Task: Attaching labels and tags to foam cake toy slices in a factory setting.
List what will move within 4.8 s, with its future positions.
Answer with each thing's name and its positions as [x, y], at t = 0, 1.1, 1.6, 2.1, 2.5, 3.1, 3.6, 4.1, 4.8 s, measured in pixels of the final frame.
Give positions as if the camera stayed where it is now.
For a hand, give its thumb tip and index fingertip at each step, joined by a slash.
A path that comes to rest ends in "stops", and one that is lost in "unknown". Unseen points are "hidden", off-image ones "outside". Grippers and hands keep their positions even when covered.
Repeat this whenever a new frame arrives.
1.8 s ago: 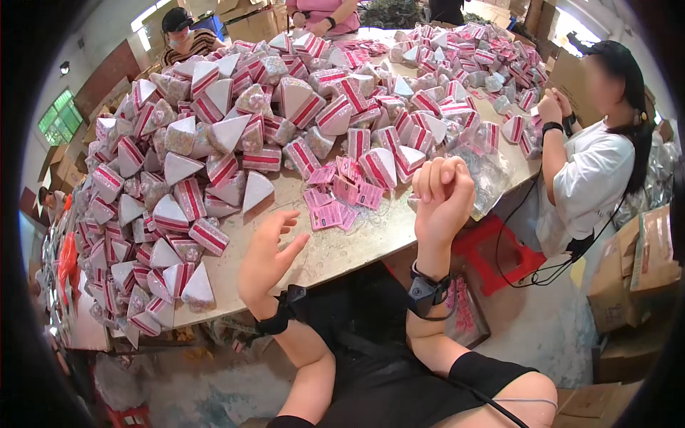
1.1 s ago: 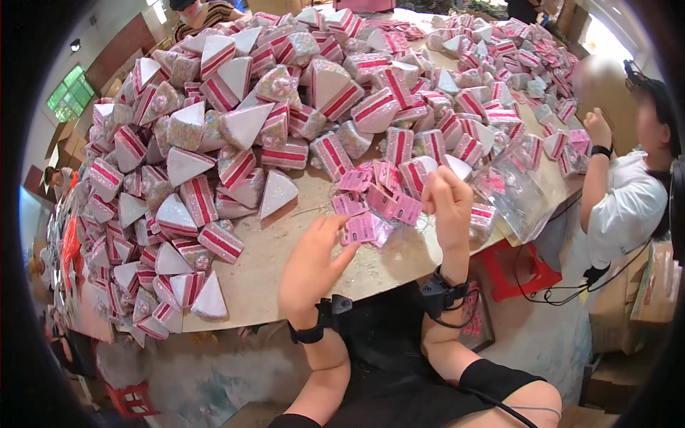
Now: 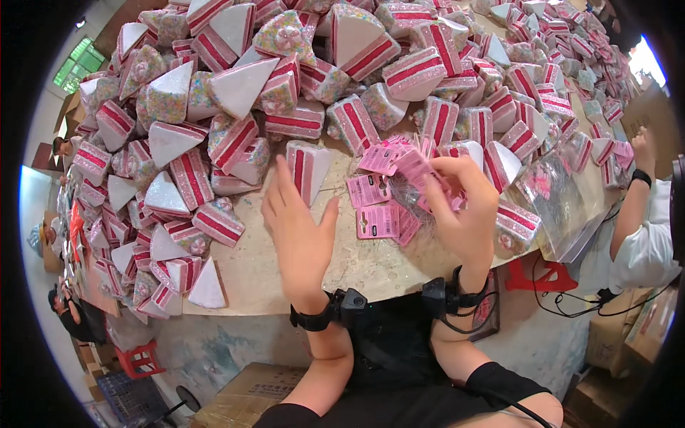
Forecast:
pink foam cake slice with sprinkles: [306, 171] [331, 166] [348, 162] [331, 158] [337, 159] [297, 208] [295, 216] [292, 216] [299, 215]
pink card tag: [375, 221] [375, 221] [375, 221] [375, 221] [375, 221] [362, 227] hidden hidden [431, 260]
pink card tag: [416, 168] [435, 184] [418, 186] [426, 160] [410, 186] stops
thin silver string: hidden hidden hidden [426, 200] [463, 174] hidden hidden hidden hidden
left hand: [329, 199]/[283, 155] [344, 214]/[321, 162] [350, 213]/[335, 161] [346, 202]/[319, 157] [324, 195]/[325, 137] [303, 202]/[284, 204] [284, 225]/[268, 223] [281, 230]/[271, 230] [414, 305]/[416, 259]
right hand: [431, 181]/[435, 165] [444, 197]/[424, 178] [422, 200]/[410, 166] [447, 171]/[441, 153] [479, 171]/[473, 151] [360, 251]/[364, 237] [357, 289]/[341, 254] [384, 307]/[371, 292] [428, 256]/[442, 249]

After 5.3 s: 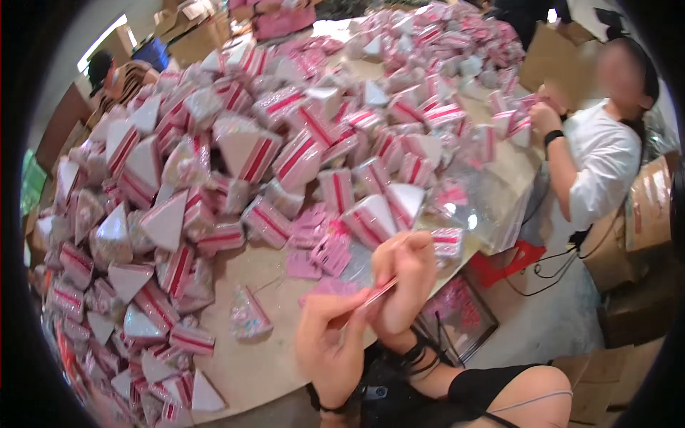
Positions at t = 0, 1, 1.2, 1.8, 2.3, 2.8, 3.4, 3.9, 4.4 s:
pink card tag: [377, 293] [361, 234] [356, 237] [346, 230] hidden hidden hidden hidden [335, 266]
thin silver string: [374, 285] [330, 226] hidden hidden hidden hidden hidden hidden hidden
left hand: [366, 305]/[362, 298] [329, 270]/[327, 249] [329, 272]/[314, 242] [338, 268]/[320, 246] [348, 270]/[334, 254] [342, 282]/[327, 278] [350, 284]/[334, 287] [350, 280]/[327, 272] [337, 293]/[325, 281]
right hand: [399, 244]/[400, 249] [408, 217]/[405, 207] [375, 220]/[370, 209] [359, 234]/[349, 220] [369, 231]/[360, 222] [376, 230]/[360, 220] [380, 224]/[363, 221] [394, 207]/[380, 197] [363, 238]/[350, 235]

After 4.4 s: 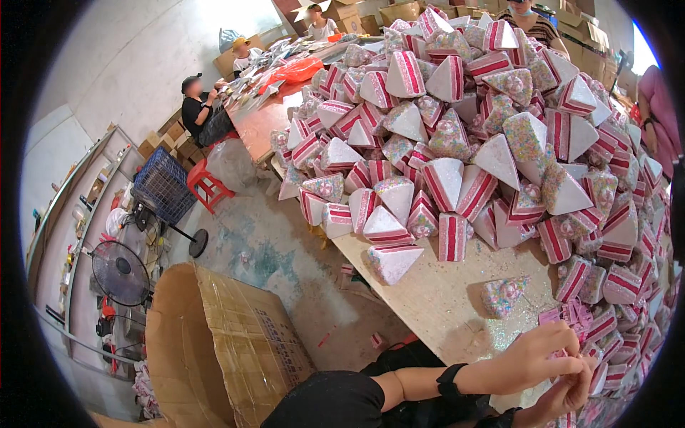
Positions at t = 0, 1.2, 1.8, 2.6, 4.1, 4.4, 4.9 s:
pink foam cake slice with sprinkles: [504, 295] [504, 295] [504, 295] [504, 295] [535, 308] [556, 338] [561, 344]
pink card tag: [559, 357] [568, 355] [568, 363] [550, 356] [571, 345] [565, 362] [566, 364]
left hand: [562, 376]/[573, 366] [562, 348]/[567, 337] [567, 348]/[569, 336] [568, 347]/[563, 343] [523, 328]/[531, 290] [533, 360]/[555, 321] [540, 366]/[561, 329]
right hand: [574, 367]/[576, 357] [572, 353]/[578, 345] [575, 350]/[577, 347] [570, 352]/[578, 348] [554, 356]/[565, 354] [545, 363]/[560, 364] [548, 363]/[560, 364]

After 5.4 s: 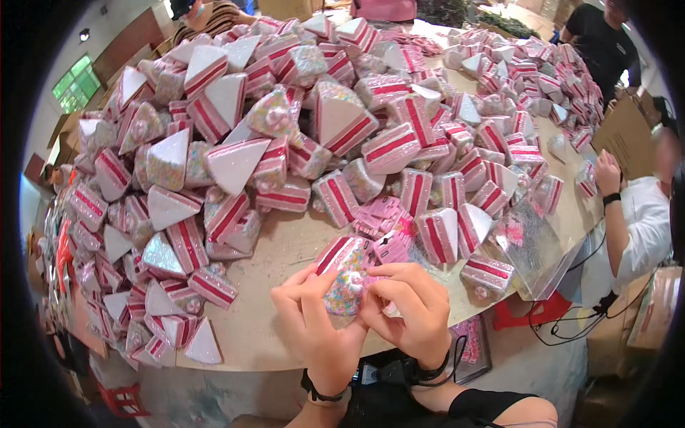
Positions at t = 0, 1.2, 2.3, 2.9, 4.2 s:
pink foam cake slice with sprinkles: [344, 276] [339, 273] [329, 265] [327, 278] [321, 277]
pink card tag: [390, 307] [395, 297] [382, 332] [403, 313] [418, 341]
thin silver string: [364, 289] [363, 283] [357, 295] [379, 267] [398, 303]
left hand: [366, 294]/[333, 271] [362, 288]/[330, 263] [356, 281]/[318, 261] [342, 287]/[316, 266] [394, 316]/[392, 282]
right hand: [368, 296]/[376, 285] [364, 290]/[368, 276] [362, 291]/[364, 283] [382, 262]/[390, 258] [386, 308]/[373, 306]

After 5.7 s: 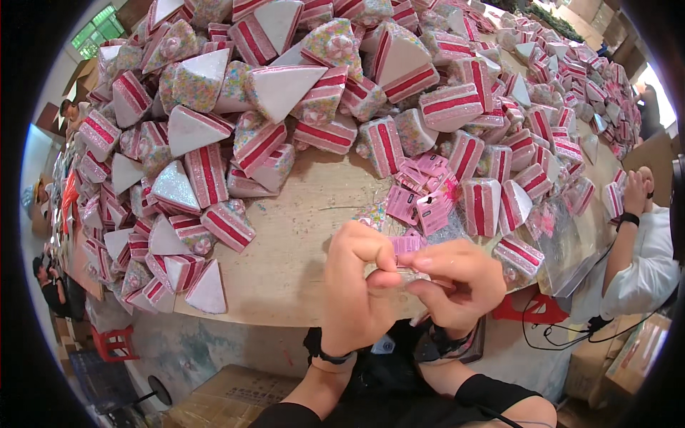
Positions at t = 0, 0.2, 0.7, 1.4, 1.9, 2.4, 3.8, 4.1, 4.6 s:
pink card tag: [420, 318] [421, 313] [426, 303] [431, 288] [450, 296] [466, 317] [417, 317] [414, 321] [432, 325]
thin silver string: [408, 274] [398, 274] [385, 269] [426, 263] [431, 271] [449, 282] [404, 283] [391, 281] [395, 295]
left hand: [405, 261]/[391, 260] [392, 265]/[387, 272] [382, 251]/[378, 260] [427, 263]/[411, 260] [435, 280]/[414, 272] [437, 313]/[442, 302] [418, 289]/[397, 272] [410, 300]/[385, 275] [416, 306]/[381, 286]
right hand: [406, 273]/[410, 262] [403, 276]/[405, 266] [412, 274]/[420, 247] [481, 227]/[451, 197] [490, 206]/[452, 196] [475, 227]/[403, 237] [396, 287]/[387, 278] [390, 293]/[377, 286] [388, 301]/[384, 283]

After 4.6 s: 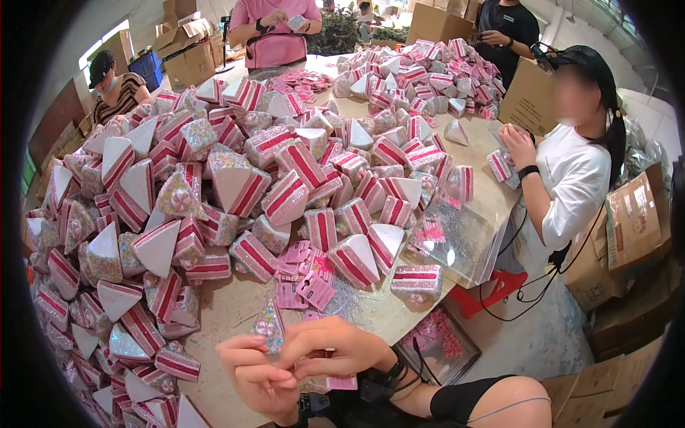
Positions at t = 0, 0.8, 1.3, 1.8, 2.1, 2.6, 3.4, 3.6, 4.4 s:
pink foam cake slice with sprinkles: [269, 327] [269, 327] [278, 317] [281, 313] [280, 313] [275, 313] [276, 309] [275, 307] [278, 301]
pink card tag: [341, 381] [325, 394] [315, 327] [315, 326] [312, 327] [311, 329] [314, 327] stops
thin silver string: [293, 372] [305, 387] [289, 333] [290, 326] [288, 327] [288, 324] [289, 324] [283, 324] [291, 330]
left hand: [305, 376]/[281, 370] [311, 381]/[285, 371] [293, 341]/[255, 301] [290, 337]/[255, 301] [287, 338]/[252, 298] [285, 342]/[249, 302] [276, 341]/[257, 306] [275, 341]/[251, 306] [282, 335]/[250, 308]
right hand: [295, 378]/[281, 367] [301, 382]/[296, 375] [297, 329]/[292, 322] [295, 324]/[290, 318] [292, 323]/[287, 317] [289, 322]/[286, 317] [294, 324]/[287, 316] [290, 332]/[284, 320] [290, 341]/[289, 323]

